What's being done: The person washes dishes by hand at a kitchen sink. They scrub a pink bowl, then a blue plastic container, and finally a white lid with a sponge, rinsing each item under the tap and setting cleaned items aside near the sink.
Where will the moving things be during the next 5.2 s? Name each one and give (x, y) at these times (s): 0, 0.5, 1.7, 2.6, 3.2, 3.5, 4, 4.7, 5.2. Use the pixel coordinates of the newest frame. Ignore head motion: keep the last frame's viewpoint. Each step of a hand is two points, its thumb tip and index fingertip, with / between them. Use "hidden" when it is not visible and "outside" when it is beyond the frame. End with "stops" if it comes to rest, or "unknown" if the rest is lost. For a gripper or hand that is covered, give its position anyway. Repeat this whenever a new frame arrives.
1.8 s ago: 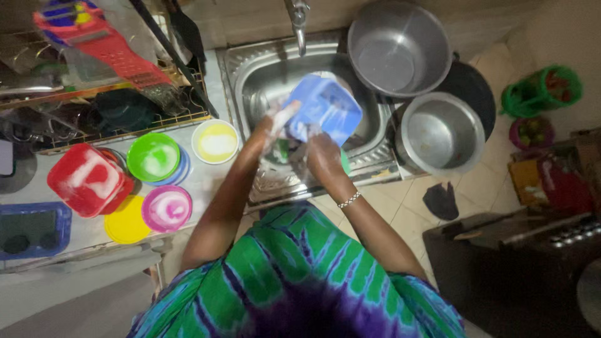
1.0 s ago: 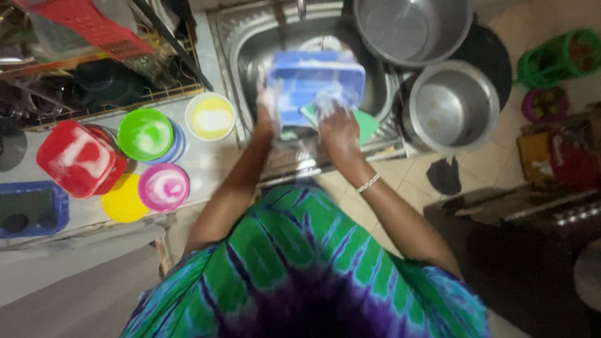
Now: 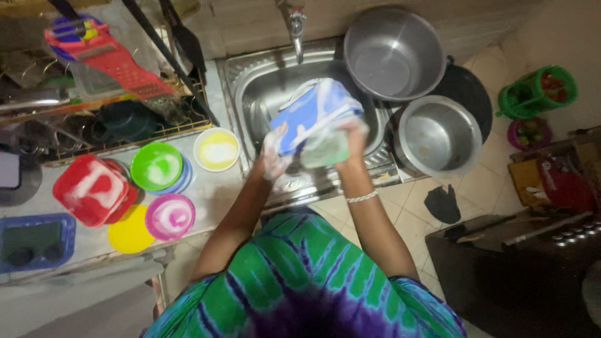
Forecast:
blue plastic container: (315, 115) (313, 111) (309, 121) (308, 123) (304, 137) (300, 143) (293, 136) (289, 132) (303, 137)
green sponge: (325, 148) (322, 146) (306, 133) (301, 138) (325, 118) (316, 123) (308, 138) (302, 138) (337, 150)
left hand: (291, 128)/(294, 117) (292, 127)/(293, 114) (286, 124)/(291, 127) (285, 121)/(288, 125) (281, 123)/(276, 116) (276, 123)/(274, 117) (273, 121)/(274, 117) (270, 125)/(274, 116) (268, 120)/(273, 125)
right hand: (338, 127)/(337, 123) (328, 114)/(325, 109) (304, 142)/(307, 127) (305, 129)/(312, 115) (317, 121)/(320, 109) (311, 133)/(314, 120) (306, 129)/(313, 114) (302, 138)/(306, 119) (337, 115)/(327, 111)

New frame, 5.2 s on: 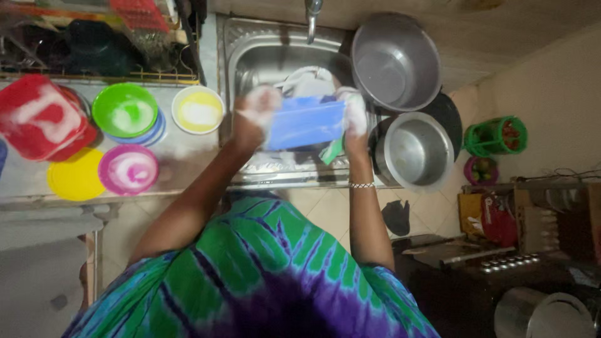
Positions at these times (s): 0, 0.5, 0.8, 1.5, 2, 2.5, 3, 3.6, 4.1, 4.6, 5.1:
blue plastic container: (305, 123) (284, 125) (291, 126) (304, 121) (305, 108) (335, 109) (308, 105) (286, 102) (297, 109) (297, 130) (277, 143)
green sponge: (334, 146) (311, 144) (318, 146) (328, 125) (319, 163) (337, 160) (337, 129) (315, 105) (339, 100) (342, 125) (342, 129)
left hand: (276, 94)/(279, 102) (287, 113)/(289, 103) (286, 111)/(287, 106) (300, 87)/(299, 85) (269, 63)/(278, 61) (303, 137)/(302, 126) (288, 135)/(293, 118) (272, 99)/(274, 101) (278, 107)/(278, 111) (276, 115)/(281, 114) (252, 126)/(261, 132)
right hand: (346, 112)/(336, 105) (313, 116)/(314, 96) (321, 116)/(331, 99) (329, 115)/(334, 107) (340, 135)/(333, 125) (342, 135)/(332, 129) (335, 128)/(345, 111) (308, 100)/(325, 74) (333, 94)/(351, 71) (349, 106)/(354, 99) (331, 132)/(342, 116)

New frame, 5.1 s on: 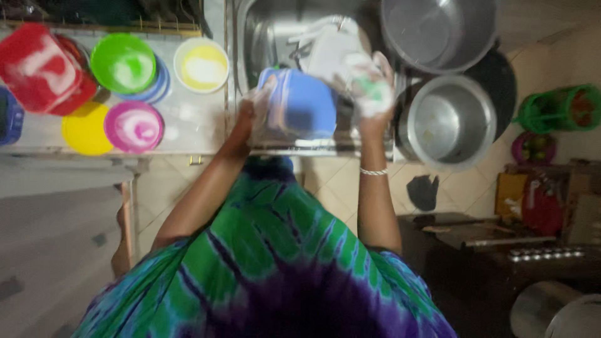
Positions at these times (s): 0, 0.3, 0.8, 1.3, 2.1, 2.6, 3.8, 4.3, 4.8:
blue plastic container: (297, 104) (287, 96) (290, 94) (291, 87) (279, 86) (287, 86) (302, 80) (306, 85) (312, 88)
green sponge: (369, 88) (298, 108) (309, 101) (305, 95) (293, 86) (301, 87) (302, 96) (322, 86) (340, 77)
left hand: (269, 85)/(280, 92) (272, 83)/(281, 90) (288, 86)/(266, 52) (283, 84)/(282, 51) (281, 82)/(286, 57) (289, 78)/(289, 55) (287, 66)/(299, 66) (300, 68)/(305, 69) (306, 68)/(310, 63)
right hand: (356, 91)/(370, 73) (288, 143)/(289, 134) (305, 110)/(319, 90) (311, 91)/(315, 76) (290, 90)/(295, 73) (298, 88)/(305, 73) (295, 93)/(300, 77) (316, 81)/(327, 65) (323, 74)/(330, 73)

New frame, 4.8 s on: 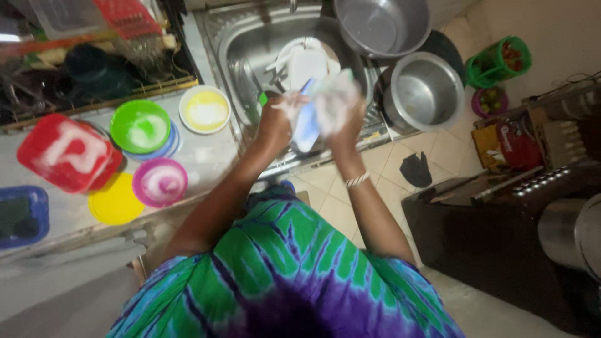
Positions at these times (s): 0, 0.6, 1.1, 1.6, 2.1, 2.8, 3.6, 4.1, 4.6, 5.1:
blue plastic container: (308, 115) (307, 117) (304, 116) (305, 121) (304, 105) (297, 111) (291, 112) (299, 106) (292, 110) (301, 111)
green sponge: (333, 99) (330, 97) (322, 119) (339, 122) (305, 121) (314, 116) (313, 108) (295, 126) (325, 93) (343, 119)
left hand: (297, 100)/(300, 94) (292, 99)/(296, 100) (303, 108)/(306, 105) (298, 119)/(299, 112) (273, 91)/(282, 105) (271, 96)/(276, 113) (265, 90)/(272, 110) (259, 94)/(268, 96) (260, 92)/(260, 104) (268, 96)/(268, 98)
right hand: (318, 101)/(323, 98) (313, 106)/(313, 97) (304, 121)/(306, 116) (324, 110)/(328, 101) (299, 114)/(303, 110) (306, 107)/(310, 101) (299, 98)/(305, 89) (285, 121)/(288, 114) (309, 95)/(315, 86) (331, 85)/(326, 76)

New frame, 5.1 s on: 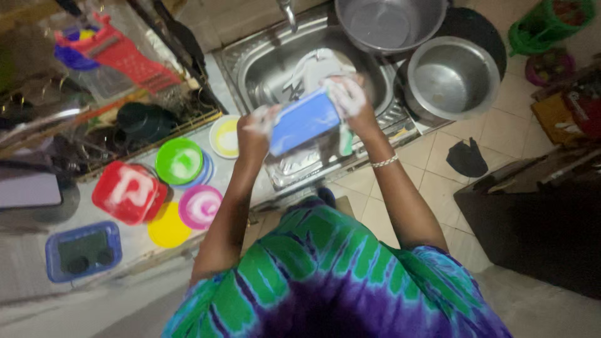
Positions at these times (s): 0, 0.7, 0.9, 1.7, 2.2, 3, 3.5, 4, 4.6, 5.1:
blue plastic container: (304, 121) (294, 130) (307, 122) (310, 136) (307, 141) (305, 142) (303, 137) (305, 145) (307, 145) (303, 140)
green sponge: (345, 122) (316, 136) (337, 138) (342, 168) (353, 140) (338, 153) (321, 152) (297, 161) (317, 146) (314, 154)
left hand: (272, 113)/(273, 113) (277, 105)/(284, 117) (276, 106)/(284, 121) (270, 108)/(275, 107) (275, 145)/(275, 137) (276, 141)/(281, 130) (276, 140)/(279, 128) (275, 141)/(281, 129) (276, 140)/(280, 131) (273, 142)/(276, 129)
right hand: (326, 92)/(321, 83) (300, 114)/(294, 95) (322, 99)/(310, 84) (346, 122)/(335, 115) (344, 113)/(355, 114) (314, 162)/(316, 160) (290, 169)/(294, 162) (292, 169)/(290, 156) (295, 162)/(290, 148) (303, 166)/(303, 155)

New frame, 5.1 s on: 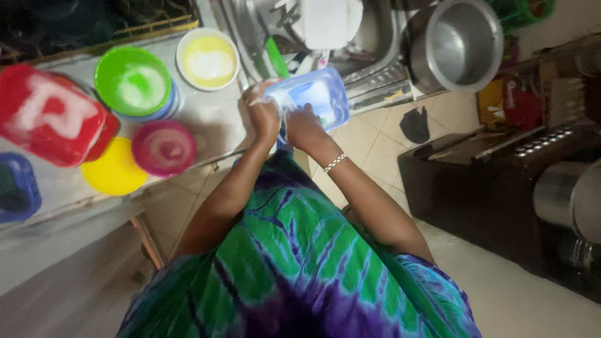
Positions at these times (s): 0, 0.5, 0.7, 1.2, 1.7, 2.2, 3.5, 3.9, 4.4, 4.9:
green sponge: (308, 116) (325, 117) (319, 133) (316, 128) (320, 125) (334, 108) (310, 106) (336, 105) (302, 118) (302, 115)
right hand: (293, 129)/(294, 116) (309, 126)/(313, 117) (288, 133)/(293, 127) (289, 135)/(295, 128) (297, 120)/(298, 120) (313, 105)/(313, 102) (301, 117)/(300, 103) (311, 118)/(318, 88) (300, 122)/(304, 120) (291, 96)/(286, 103)

